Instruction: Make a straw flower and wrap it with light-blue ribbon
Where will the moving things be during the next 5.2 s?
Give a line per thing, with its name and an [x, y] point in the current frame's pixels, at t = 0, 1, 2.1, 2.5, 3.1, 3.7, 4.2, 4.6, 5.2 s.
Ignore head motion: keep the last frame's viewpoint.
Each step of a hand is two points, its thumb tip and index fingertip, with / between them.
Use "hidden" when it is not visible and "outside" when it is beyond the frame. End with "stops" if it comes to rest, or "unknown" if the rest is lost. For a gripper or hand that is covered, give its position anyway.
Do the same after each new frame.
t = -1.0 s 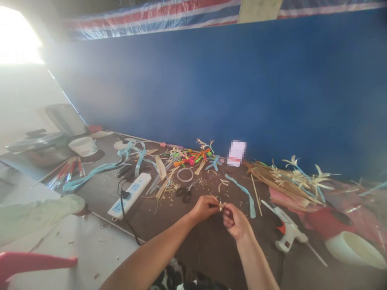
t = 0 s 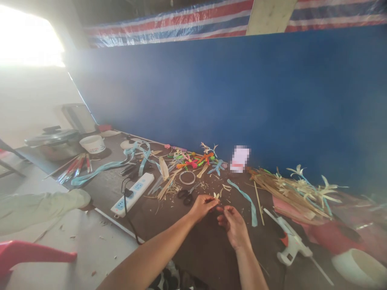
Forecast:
small straw flower: [216, 197] [220, 204] [216, 199] [216, 200] [218, 202] stops
white hot glue gun: [293, 241] [293, 241] [293, 241] [293, 241] [293, 241] [293, 241] [293, 241] [295, 238] [254, 221]
left hand: [218, 201]/[220, 203] [222, 208]/[223, 211] [218, 204]/[218, 207] [218, 205]/[218, 207] [220, 207]/[221, 208] [220, 205]/[222, 207] [221, 202]/[221, 205] [221, 202]/[223, 205] [221, 203]/[223, 208]
right hand: [226, 210]/[226, 208] [224, 208]/[225, 210] [221, 210]/[218, 203] [220, 210]/[220, 207] [221, 210]/[220, 211] [223, 209]/[223, 209] [289, 241]/[288, 244] [287, 246]/[293, 254] [249, 234]/[252, 231]

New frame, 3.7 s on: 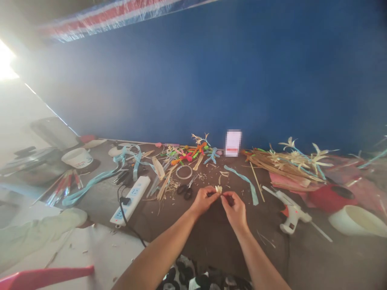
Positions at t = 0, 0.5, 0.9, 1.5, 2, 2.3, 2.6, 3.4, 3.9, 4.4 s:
white hot glue gun: [294, 211] [294, 211] [294, 209] [255, 203] [249, 203] [247, 201] [247, 202] [247, 201] [247, 201] hidden
right hand: [224, 198]/[224, 197] [290, 215]/[289, 216] [288, 218]/[295, 223] [251, 215]/[255, 212] [247, 215]/[251, 210] [245, 214]/[249, 209] [245, 213]/[249, 207] [245, 213]/[248, 208] [245, 213]/[247, 204] unknown

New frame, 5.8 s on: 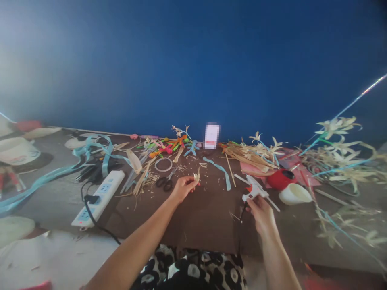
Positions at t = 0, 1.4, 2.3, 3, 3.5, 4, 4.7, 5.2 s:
small straw flower: [197, 177] [200, 183] stops
left hand: [199, 181]/[200, 184] [200, 188]/[203, 189] [201, 187]/[205, 186] [201, 187]/[203, 188] [200, 186]/[202, 187] [199, 187]/[203, 187] [199, 187]/[201, 192] [199, 187]/[200, 193]
right hand: [249, 197]/[249, 194] [202, 186]/[203, 185] [202, 186]/[202, 180] unknown

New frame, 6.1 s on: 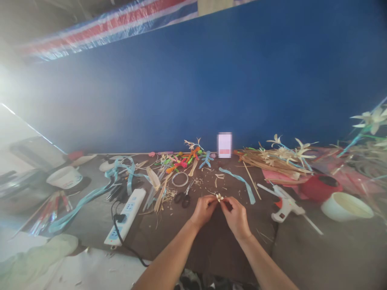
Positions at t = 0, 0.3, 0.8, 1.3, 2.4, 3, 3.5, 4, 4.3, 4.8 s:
left hand: [219, 201]/[223, 205] [220, 201]/[224, 201] [219, 201]/[222, 200] [218, 200]/[220, 198] [217, 199]/[218, 197] [214, 198]/[217, 198] [218, 199]/[220, 199] [223, 204]/[224, 205] stops
right hand: [223, 202]/[222, 203] [224, 202]/[222, 203] [224, 202]/[220, 203] [224, 205]/[217, 200] [222, 208]/[217, 198] [220, 212]/[216, 198] [229, 200]/[226, 194] [225, 200]/[224, 201] [225, 201]/[225, 205] [228, 191]/[226, 197]

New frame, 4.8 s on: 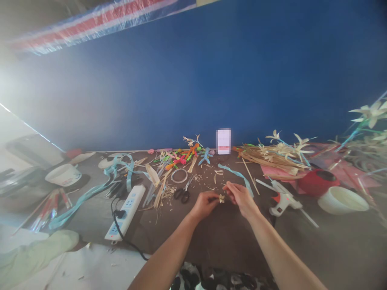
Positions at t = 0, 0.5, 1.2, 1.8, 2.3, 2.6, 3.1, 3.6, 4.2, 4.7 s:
small straw flower: [221, 199] [218, 194] [219, 194] [218, 194] [213, 189] stops
white hot glue gun: [285, 199] [285, 199] [285, 199] [285, 199] [285, 199] [285, 196] [286, 196] [279, 195] [244, 200] [243, 199]
left hand: [221, 200]/[223, 200] [218, 196]/[220, 195] [219, 197]/[222, 197] [219, 196]/[221, 197] [215, 191]/[217, 193] [216, 191]/[217, 193] [215, 191]/[217, 193] [216, 192]/[217, 194] stops
right hand: [226, 187]/[224, 193] [220, 198]/[221, 197] [223, 198]/[221, 198] [222, 197]/[221, 199] [283, 206]/[284, 207] [277, 205]/[284, 213] [282, 207]/[285, 211] [280, 209]/[280, 211] [246, 216]/[245, 209] [246, 215]/[245, 205]

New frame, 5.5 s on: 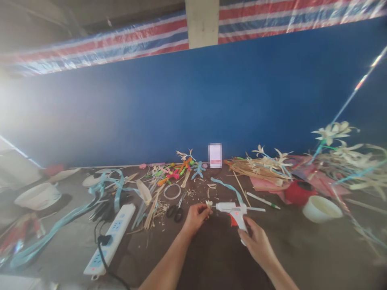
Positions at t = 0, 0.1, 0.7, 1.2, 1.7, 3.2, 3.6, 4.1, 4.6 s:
white hot glue gun: [236, 212] [237, 212] [236, 214] [237, 214] [236, 212] [277, 211] [274, 213] stops
right hand: [240, 229]/[238, 219] [240, 229]/[238, 219] [241, 230]/[239, 221] [241, 230]/[239, 220] [241, 229]/[238, 219] [268, 216]/[271, 216] [266, 225]/[268, 218] [216, 209]/[215, 210] [215, 210]/[214, 213]

